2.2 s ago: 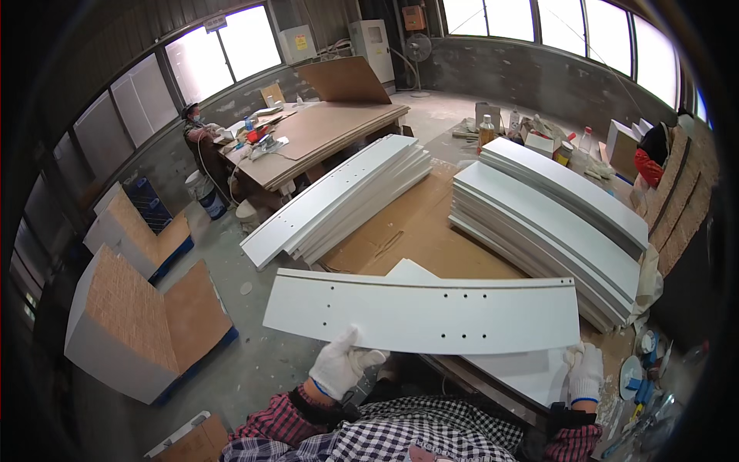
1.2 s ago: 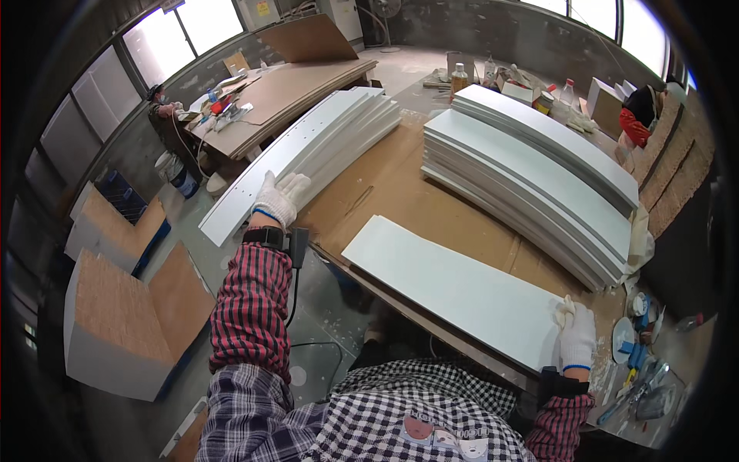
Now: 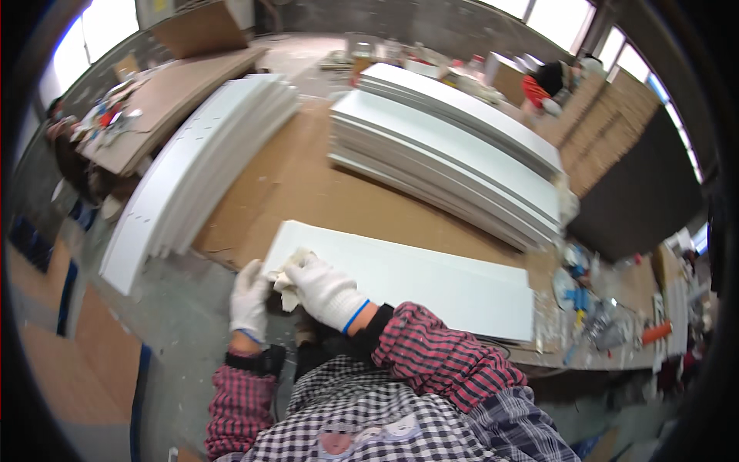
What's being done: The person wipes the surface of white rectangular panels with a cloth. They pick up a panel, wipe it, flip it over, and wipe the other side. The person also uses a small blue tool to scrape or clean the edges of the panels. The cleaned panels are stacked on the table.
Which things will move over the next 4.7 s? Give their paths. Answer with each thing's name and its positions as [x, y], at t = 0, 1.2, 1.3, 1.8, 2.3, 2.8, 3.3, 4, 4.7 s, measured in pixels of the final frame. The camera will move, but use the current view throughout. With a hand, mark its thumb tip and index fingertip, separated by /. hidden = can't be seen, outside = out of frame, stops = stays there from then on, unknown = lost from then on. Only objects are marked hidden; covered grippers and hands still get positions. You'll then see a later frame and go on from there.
white panel with drilled holes: [402, 285] [406, 301] [404, 300] [406, 301] [416, 298] [416, 301] [422, 301] [412, 303] [411, 303]
beige wiping cloth: [290, 277] [494, 322] [519, 314] [476, 327] [483, 316] [527, 320] [485, 343] [497, 326] [506, 301]
left hand: [266, 274]/[260, 261] [254, 281]/[248, 277] [252, 280]/[246, 276] [253, 280]/[247, 275] [296, 297]/[272, 267] [390, 317]/[398, 290] stops
right hand: [300, 284]/[299, 276] [505, 321]/[502, 315] [516, 317]/[514, 310] [491, 324]/[487, 315] [490, 318]/[491, 311] [526, 326]/[526, 318] [494, 345]/[491, 335] [512, 320]/[516, 320] [510, 302]/[512, 300]

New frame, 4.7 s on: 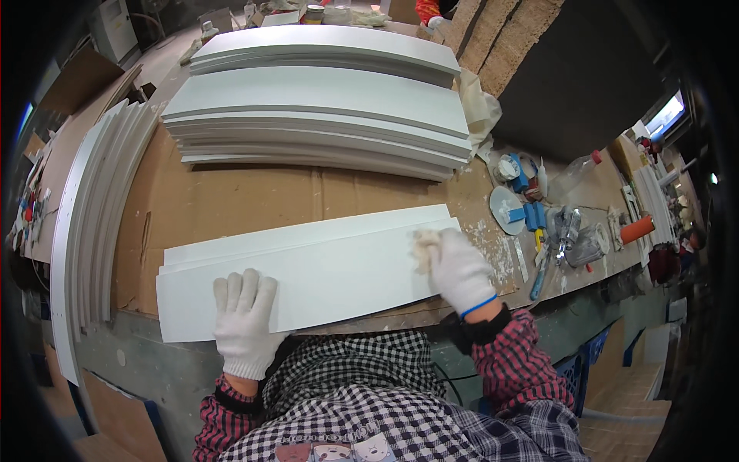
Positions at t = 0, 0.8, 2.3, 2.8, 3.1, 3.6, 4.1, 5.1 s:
beige wiping cloth: [425, 248] [441, 242] [326, 281] [328, 282] stops
clear bottle with red cap: [576, 176] [576, 176] [576, 173] [578, 176] [586, 152] [414, 248] [412, 251] [526, 191]
left hand: [283, 317]/[269, 286] [283, 319]/[268, 288] [294, 279]/[293, 259] [297, 279]/[294, 264] [304, 283]/[300, 262] [312, 284]/[315, 261] [312, 279]/[317, 257] [297, 288]/[302, 265]
right hand: [430, 249]/[434, 245] [442, 246]/[446, 245] [580, 161]/[595, 163] [574, 162]/[588, 160] [571, 146]/[592, 121] [394, 262]/[361, 230] [386, 257]/[348, 242] [506, 186]/[522, 147]

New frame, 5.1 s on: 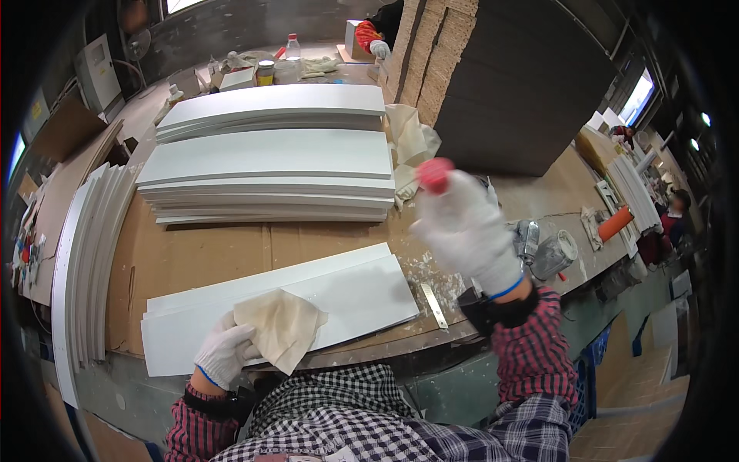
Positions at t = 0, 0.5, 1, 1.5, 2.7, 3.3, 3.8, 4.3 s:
beige wiping cloth: [283, 327] [278, 328] [291, 327] [318, 360] [399, 288] [401, 274] [397, 282] [398, 270]
clear bottle with red cap: [456, 219] [536, 192] stops
left hand: [251, 328]/[258, 308] [246, 330]/[253, 306] [258, 326]/[267, 306] [279, 354]/[281, 328] [250, 355]/[243, 329] stops
right hand: [424, 220]/[439, 178] [533, 176]/[551, 176] [538, 185]/[557, 174] [342, 357]/[327, 333] [397, 297]/[410, 295] [393, 288]/[407, 285] [393, 292]/[406, 288] [385, 284]/[397, 281]

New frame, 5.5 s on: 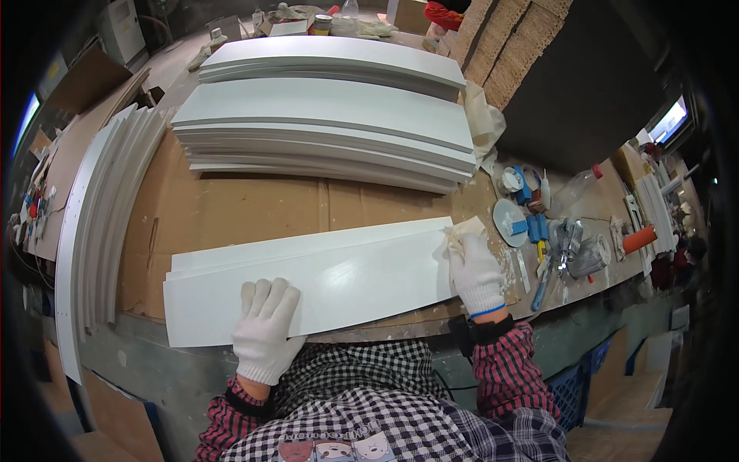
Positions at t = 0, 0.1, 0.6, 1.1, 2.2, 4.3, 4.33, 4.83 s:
white panel with drilled holes: [321, 286] [319, 288] [317, 292] [314, 291] [294, 296] [302, 296] [297, 298] [300, 326]
beige wiping cloth: [463, 234] [467, 253] [442, 263] [434, 264] [202, 351] [404, 271] [392, 291] [508, 240]
left hand: [297, 326]/[294, 297] [297, 327]/[294, 299] [296, 328]/[292, 297] [297, 328]/[294, 297] [176, 330]/[179, 317] [195, 352]/[175, 337] [192, 357]/[173, 342] [155, 384]/[166, 371]
right hand: [454, 254]/[462, 245] [460, 272]/[468, 260] [446, 275]/[451, 269] [429, 277]/[437, 274] [217, 369]/[209, 364] [425, 264]/[423, 255] [415, 284]/[409, 277] [528, 233]/[516, 215]

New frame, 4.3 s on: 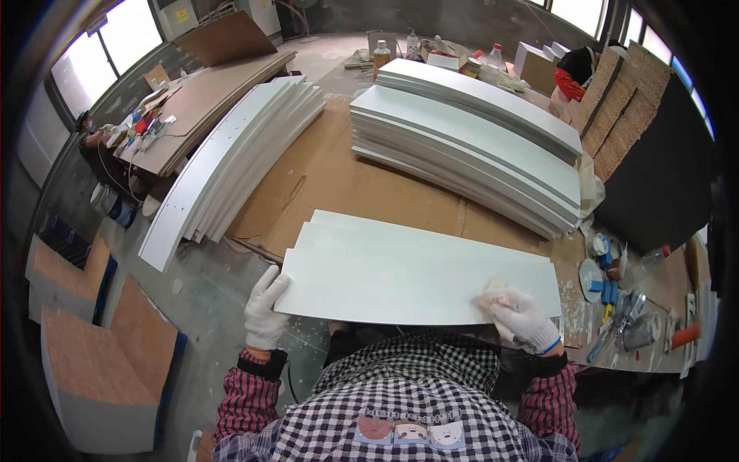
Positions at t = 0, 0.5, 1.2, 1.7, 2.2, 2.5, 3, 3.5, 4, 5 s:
white panel with drilled holes: [416, 283] [422, 299] [401, 302] [403, 303] [427, 299] [425, 298] [415, 302] [364, 251] [192, 192] [217, 138]
beige wiping cloth: [494, 300] [590, 283] [463, 262] [331, 369] [403, 269] [547, 249] [462, 250] [537, 254] [498, 272] [514, 273]
left hand: [293, 299]/[284, 278] [258, 301]/[275, 295] [257, 314]/[295, 305] [238, 318]/[297, 304] [291, 341]/[298, 321] [287, 339]/[295, 320] [254, 339]/[265, 322] [206, 346]/[223, 327] [132, 315]/[142, 303] [162, 242]/[164, 240]
right hand: [515, 299]/[510, 294] [605, 279]/[600, 265] [459, 257]/[458, 249] [332, 369]/[314, 363] [406, 288]/[401, 278] [548, 252]/[549, 251] [475, 266]/[471, 248] [539, 257]/[540, 246] [499, 267]/[497, 255] [516, 265]/[512, 250]

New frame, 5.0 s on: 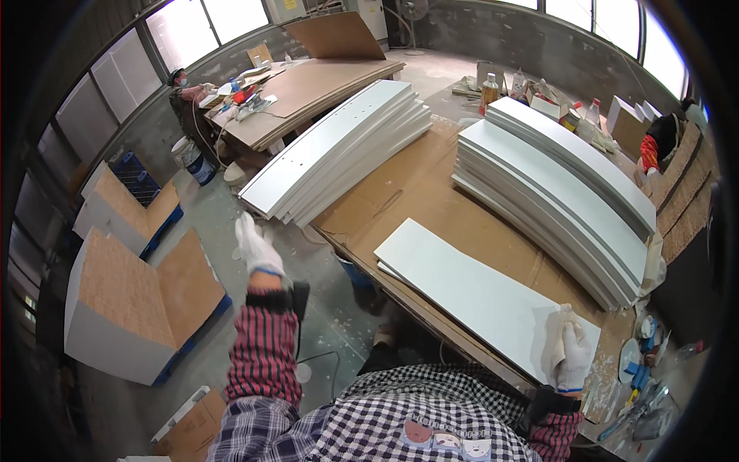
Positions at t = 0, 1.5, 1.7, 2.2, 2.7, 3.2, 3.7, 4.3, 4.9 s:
white rectangular panel: [483, 297] [482, 301] [483, 302] [483, 322] [480, 329] stops
beige wiping cloth: [563, 333] [570, 328] [573, 331] [595, 332] [633, 253] stops
thin metal scraper blade: [591, 394] [591, 394] [591, 394] [591, 394] [591, 394] [596, 382] [543, 376] [454, 355] [489, 362]
left hand: [244, 214]/[245, 212] [444, 276]/[442, 246] [385, 235]/[372, 229] [365, 269]/[359, 255] [357, 271]/[353, 259] [352, 274]/[351, 263] [347, 297]/[348, 292] [355, 302]/[360, 303] [356, 302]/[363, 300]
right hand: [568, 325]/[569, 310] [578, 324]/[578, 310] [582, 327]/[581, 312] [611, 334]/[604, 318] [647, 255]/[656, 251] [592, 394]/[597, 395] [605, 382]/[609, 382] [469, 378]/[467, 377] [425, 385]/[421, 379]

